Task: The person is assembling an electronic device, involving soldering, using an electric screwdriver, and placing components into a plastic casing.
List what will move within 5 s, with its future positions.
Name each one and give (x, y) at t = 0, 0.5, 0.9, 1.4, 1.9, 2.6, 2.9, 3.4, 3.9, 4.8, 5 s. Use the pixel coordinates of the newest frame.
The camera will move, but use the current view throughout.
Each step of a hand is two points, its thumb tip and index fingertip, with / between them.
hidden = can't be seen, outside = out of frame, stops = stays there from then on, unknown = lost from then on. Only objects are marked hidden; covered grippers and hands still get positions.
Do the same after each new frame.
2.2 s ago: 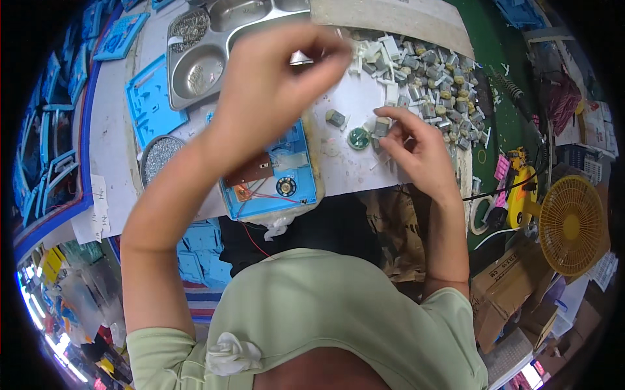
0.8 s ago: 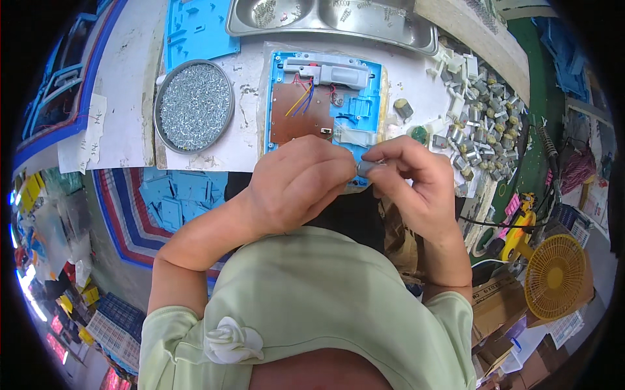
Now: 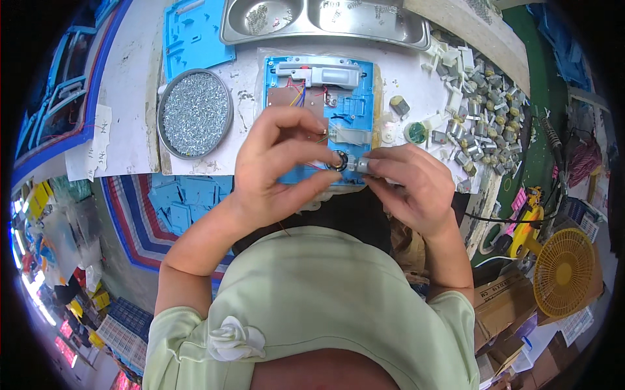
small metal motor with white bracket: (360, 165) (360, 112) (356, 107) hidden hidden (349, 106) (355, 105) stops
black soldering iron: (555, 141) (555, 141) (555, 141) (555, 141) (555, 141) (555, 141) (555, 141) (555, 141) (555, 141) (506, 198) (428, 162)
thin blue wire: (303, 96) (303, 96) (303, 96) hidden hidden (301, 115) (301, 113) hidden hidden hidden hidden
left hand: (330, 172)/(332, 153) (307, 156)/(325, 145) (272, 162)/(271, 144) (303, 106)/(312, 86) (319, 146)/(323, 130) (316, 120)/(309, 97) (306, 110)/(315, 93) (334, 101)/(337, 93) (336, 106)/(338, 101) (344, 108)/(343, 99) (343, 109)/(342, 100)
right hand: (368, 174)/(375, 159) (365, 124)/(367, 104) (366, 117)/(364, 96) (337, 103)/(327, 85) (330, 114)/(322, 103) (355, 102)/(359, 94) (358, 99)/(361, 91) (356, 106)/(361, 96) (505, 148)/(518, 136) (516, 216)/(524, 202) (423, 173)/(436, 157)

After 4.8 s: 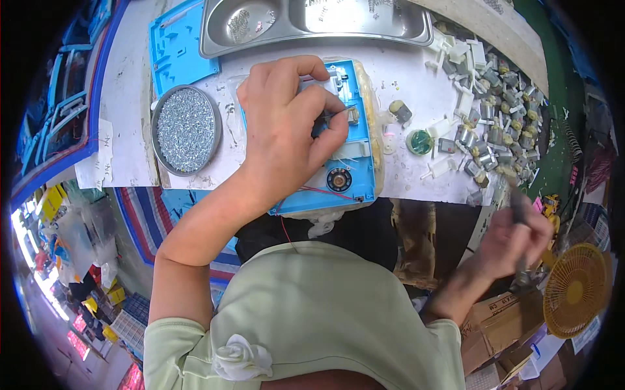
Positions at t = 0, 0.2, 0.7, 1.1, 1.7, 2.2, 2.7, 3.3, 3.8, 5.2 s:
black soldering iron: (519, 214) (428, 180) (413, 178) (410, 181) (420, 182) (423, 187) (417, 187) (413, 187) (425, 188) (246, 78)
left hand: (336, 118)/(333, 109) (335, 119)/(332, 110) (335, 121)/(334, 111) (338, 121)/(335, 112) (335, 119)/(332, 112) (335, 129)/(338, 118) (333, 131)/(338, 121) (333, 133)/(338, 126) (335, 131)/(341, 122) (300, 107)/(288, 85)
right hand: (528, 237)/(537, 221) (424, 192)/(438, 175) (410, 188)/(423, 172) (408, 189)/(413, 180) (417, 190)/(425, 181) (418, 197)/(426, 188) (413, 199)/(421, 189) (411, 199)/(418, 189) (421, 197)/(433, 185) (291, 99)/(257, 56)

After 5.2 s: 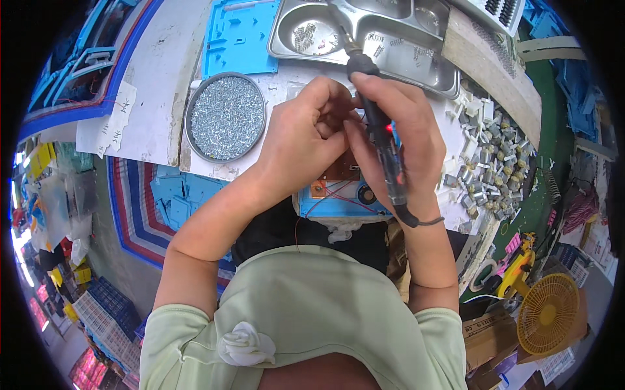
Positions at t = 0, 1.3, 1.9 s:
black soldering iron: (369, 96) (429, 187) (406, 188)
left hand: (349, 126)/(344, 105) (346, 139)/(342, 131) (343, 136)/(341, 130)
right hand: (356, 118)/(363, 78) (415, 194)/(435, 183) (394, 193)/(408, 182)

